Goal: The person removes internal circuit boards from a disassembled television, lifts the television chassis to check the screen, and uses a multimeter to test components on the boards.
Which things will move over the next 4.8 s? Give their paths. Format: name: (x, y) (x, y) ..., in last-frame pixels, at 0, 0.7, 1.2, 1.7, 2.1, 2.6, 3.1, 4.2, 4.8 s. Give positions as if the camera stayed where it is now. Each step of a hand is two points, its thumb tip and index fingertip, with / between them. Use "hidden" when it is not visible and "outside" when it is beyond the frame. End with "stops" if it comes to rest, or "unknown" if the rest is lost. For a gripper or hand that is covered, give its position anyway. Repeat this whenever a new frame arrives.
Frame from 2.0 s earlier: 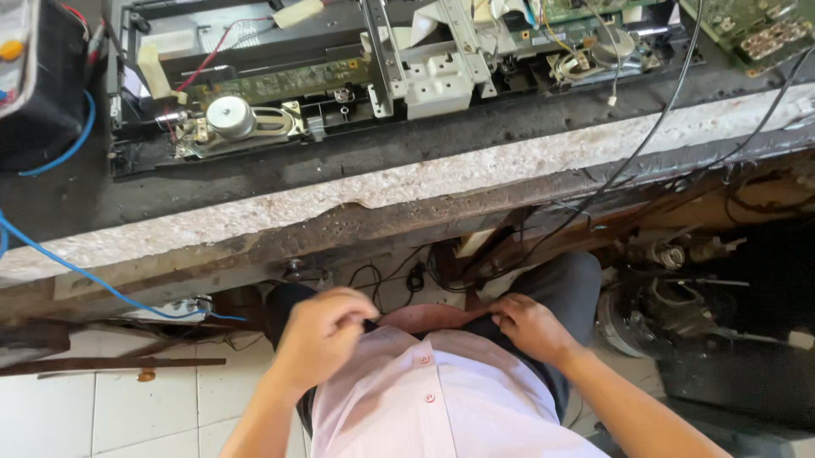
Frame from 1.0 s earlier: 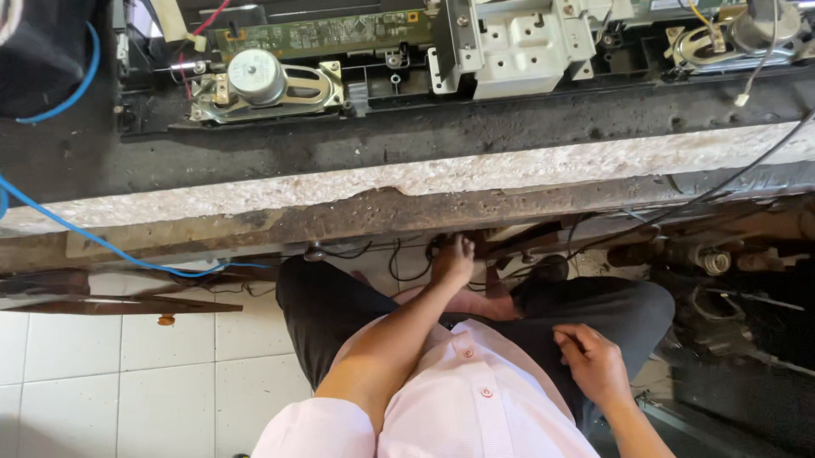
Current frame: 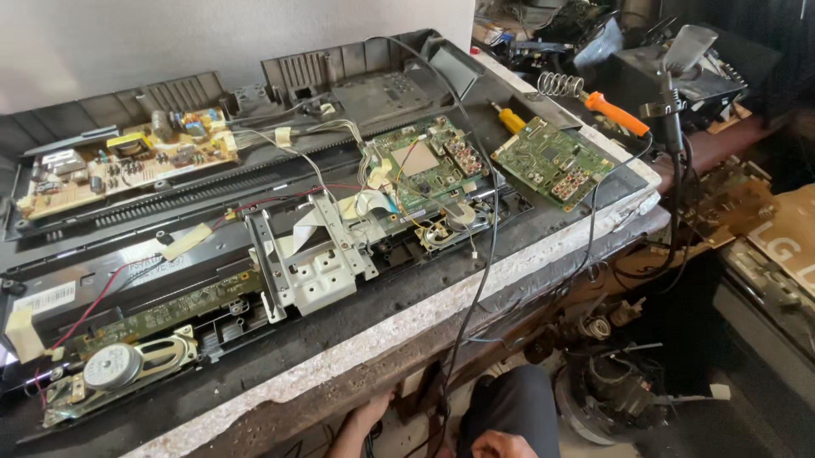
green main board with square pad: (423, 162) (423, 162) (414, 153) (416, 152) (414, 154) (425, 66) (458, 110) (415, 153) (417, 155)
white ribbon cable with blue tip: (372, 202) (372, 202) (372, 202) (361, 188) (351, 174) (359, 183) (352, 183) (350, 175) (351, 175)
right hand: (475, 448)/(472, 455) (470, 388)/(464, 384) (444, 133)/(466, 118) (443, 134)/(468, 125) (431, 147)/(464, 137) (455, 72)/(490, 39) (487, 94)/(523, 47) (441, 134)/(456, 88) (444, 134)/(457, 92)

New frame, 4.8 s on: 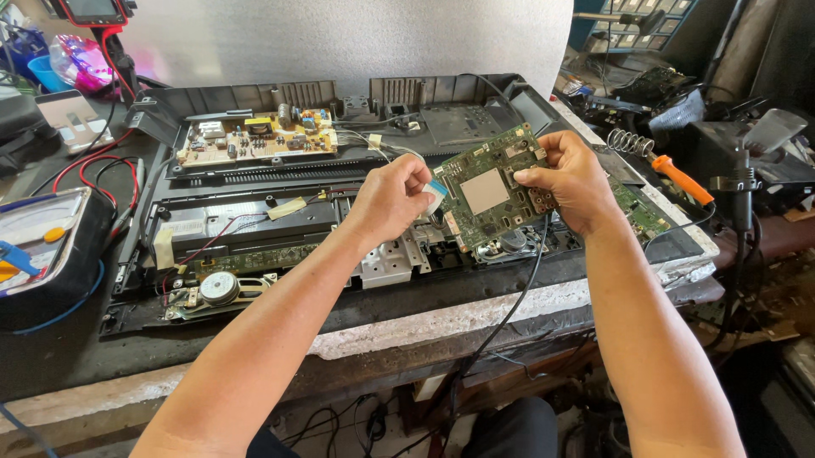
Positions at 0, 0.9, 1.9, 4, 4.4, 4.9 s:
black power cord: (530, 280) (530, 280) (530, 280) (530, 280) (530, 280) (601, 336)
left hand: (429, 201)/(428, 185) (432, 203)/(438, 190) (433, 190)/(427, 177) outside outside outside
right hand: (521, 177)/(539, 144) (523, 173)/(543, 138) (518, 170)/(536, 128) unknown

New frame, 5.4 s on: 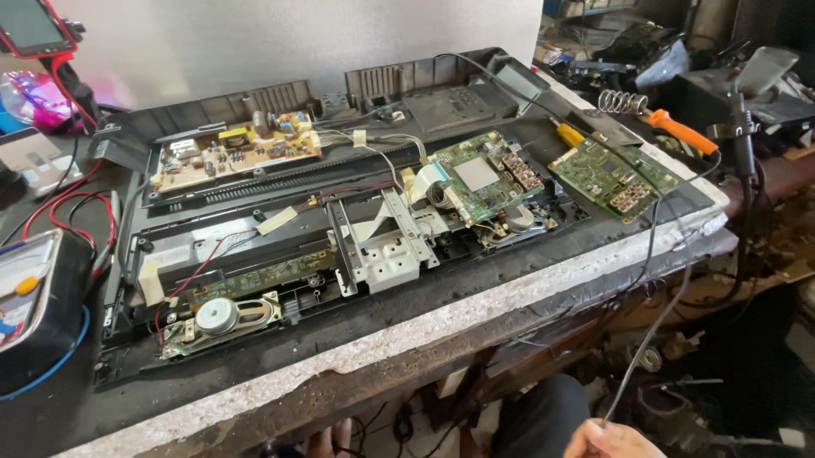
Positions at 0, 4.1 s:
black Toshiba television chassis: (344, 193) (362, 188)
left hand: (344, 421)/(339, 418) (112, 343)/(88, 370)

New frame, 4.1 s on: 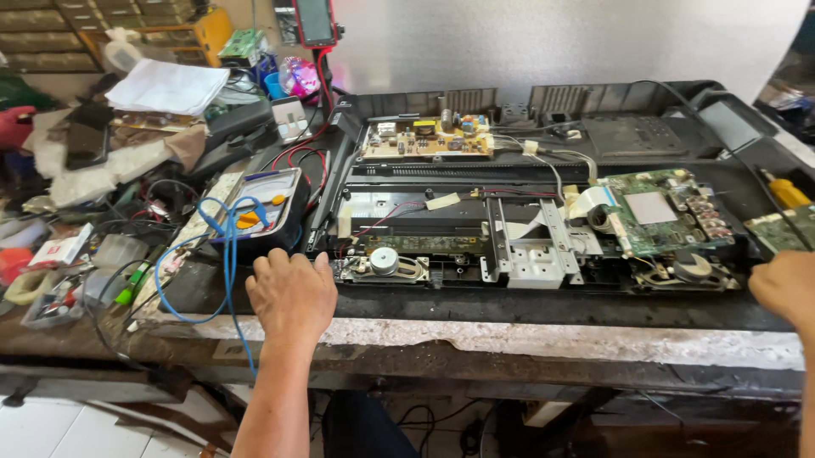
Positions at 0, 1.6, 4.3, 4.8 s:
black Toshiba television chassis: (516, 197) (496, 215) (540, 68) (550, 72)
left hand: (322, 255)/(300, 269) (259, 265)/(239, 251) unknown
right hand: (756, 269)/(780, 286) outside/(797, 268) outside outside

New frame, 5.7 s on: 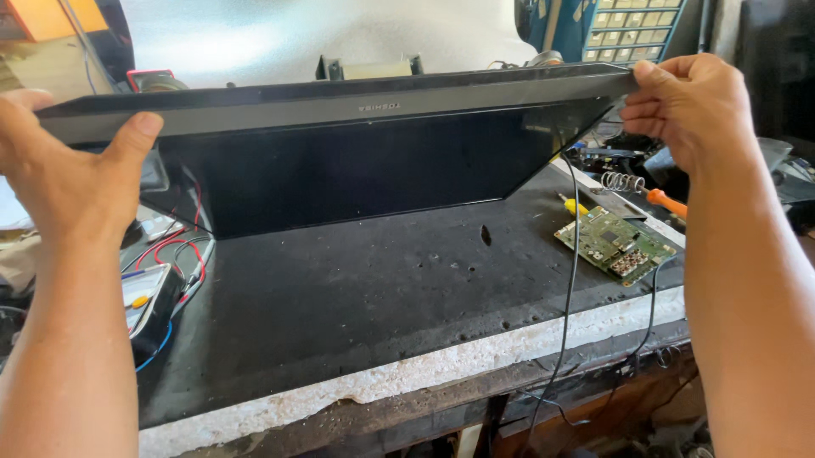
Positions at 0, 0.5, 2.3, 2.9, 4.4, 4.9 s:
left hand: (145, 122)/(45, 99) (155, 111)/(44, 102) (151, 104)/(39, 96) (154, 108)/(55, 92) (168, 97)/outside (321, 90)/outside

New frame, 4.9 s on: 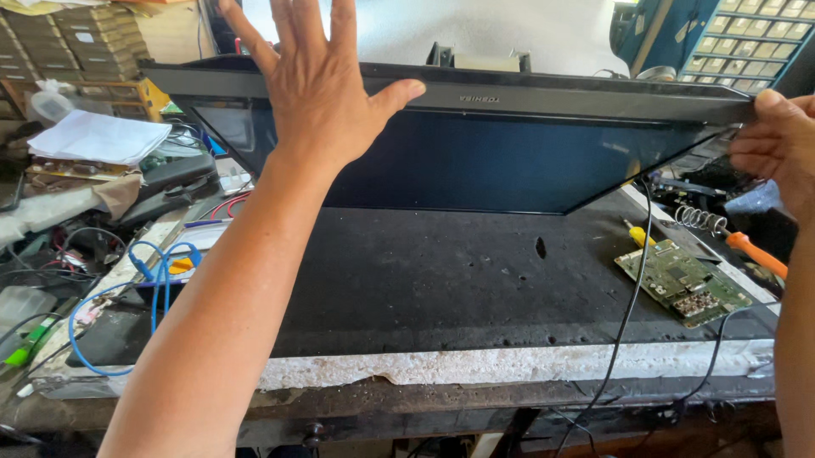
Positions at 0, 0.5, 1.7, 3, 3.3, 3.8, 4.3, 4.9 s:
black Toshiba television chassis: (446, 150) (444, 152) (439, 144) (441, 134) (441, 135) (447, 132) (447, 129) (454, 172)
left hand: (421, 85)/outside (457, 88)/outside (429, 70)/outside (434, 106)/outside (385, 92)/(418, 1) (379, 102)/outside (364, 97)/(416, 8) (383, 145)/(412, 114)
right hand: (763, 95)/(766, 113) (730, 141)/(718, 162) (442, 305)/(445, 271) (441, 305)/(442, 280) (439, 304)/(441, 278) (439, 303)/(441, 275) (433, 201)/(434, 179) (655, 150)/(596, 174)

